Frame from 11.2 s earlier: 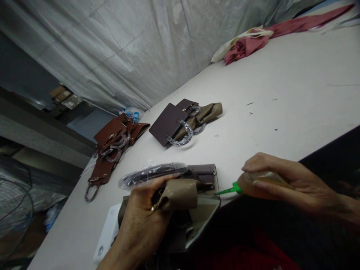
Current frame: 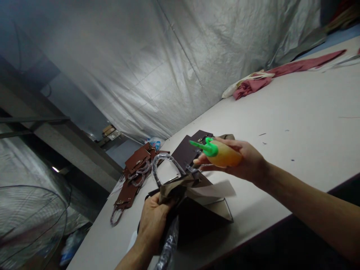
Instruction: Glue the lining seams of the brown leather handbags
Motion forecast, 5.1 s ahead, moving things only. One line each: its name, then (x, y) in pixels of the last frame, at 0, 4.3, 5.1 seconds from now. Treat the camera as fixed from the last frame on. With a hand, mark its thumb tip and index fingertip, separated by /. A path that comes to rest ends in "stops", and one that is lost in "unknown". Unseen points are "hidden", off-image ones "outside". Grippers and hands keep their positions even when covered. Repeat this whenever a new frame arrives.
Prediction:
amber glue bottle with green nozzle: (222, 154) (201, 190) (268, 182)
right hand: (213, 139)/(203, 150) (224, 167)/(215, 176) (260, 171)/(256, 168)

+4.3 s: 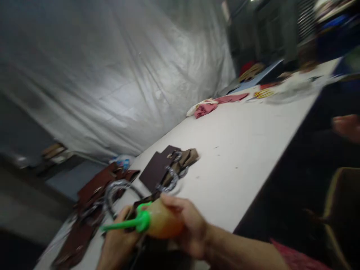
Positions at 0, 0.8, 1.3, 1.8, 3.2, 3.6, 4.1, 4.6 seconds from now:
amber glue bottle with green nozzle: (161, 220) (220, 193) (222, 188) (217, 172) (219, 180) (219, 175) (222, 182) (229, 196)
dark brown handbag with khaki lining: hidden (150, 244) (163, 243) (176, 239) (184, 238) (184, 236) (183, 235) (183, 243)
right hand: (182, 189)/(174, 200) (214, 184)/(211, 181) (217, 173)/(214, 174) (212, 167)/(213, 164) (212, 177)/(213, 177) (215, 175)/(214, 175) (217, 179)/(216, 179) (223, 191)/(222, 193)

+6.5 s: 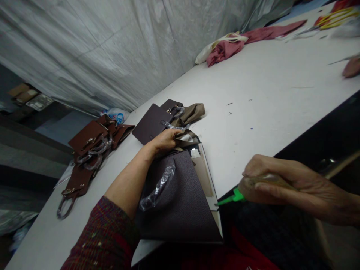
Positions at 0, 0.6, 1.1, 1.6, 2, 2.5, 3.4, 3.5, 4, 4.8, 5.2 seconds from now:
amber glue bottle with green nozzle: (260, 189) (245, 171) (237, 159) (235, 153) (235, 157) (234, 159) (240, 174) (241, 177) (242, 183) (241, 184) (246, 189)
dark brown handbag with khaki lining: (177, 194) (158, 173) (163, 178) (163, 181) (162, 180) (162, 182) (162, 184) (162, 184) (161, 187) (160, 202) (159, 213)
left hand: (183, 145)/(188, 144) (153, 140)/(153, 139) (154, 152)/(162, 152) (148, 157)/(158, 159) (149, 154)/(161, 156) (149, 158)/(164, 155) (150, 160)/(163, 159) (149, 160)/(163, 158) (149, 164)/(164, 160) (148, 178)/(164, 170) (148, 192)/(166, 179)
right hand: (256, 185)/(253, 187) (237, 177)/(230, 173) (232, 159)/(229, 157) (226, 151)/(228, 153) (226, 150)/(228, 152) (227, 154)/(228, 156) (233, 169)/(230, 171) (234, 171)/(232, 173) (236, 177)/(233, 180) (240, 191)/(230, 191) (241, 185)/(235, 184)

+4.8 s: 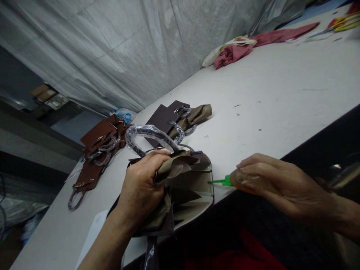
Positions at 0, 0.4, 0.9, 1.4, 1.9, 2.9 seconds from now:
amber glue bottle with green nozzle: (250, 181) (255, 185) (255, 189) (252, 180) (254, 174) (257, 185)
dark brown handbag with khaki lining: (172, 193) (170, 203) (173, 210) (175, 210) (175, 209) (178, 211)
left hand: (160, 171)/(175, 164) (160, 184)/(177, 172) (168, 211)/(178, 197) (164, 225)/(181, 201) (166, 225)/(182, 203) (165, 228)/(182, 203)
right hand: (248, 187)/(239, 186) (250, 182)/(244, 180) (250, 184)/(245, 183) (243, 173)/(241, 175) (244, 166)/(243, 170) (252, 176)/(247, 177)

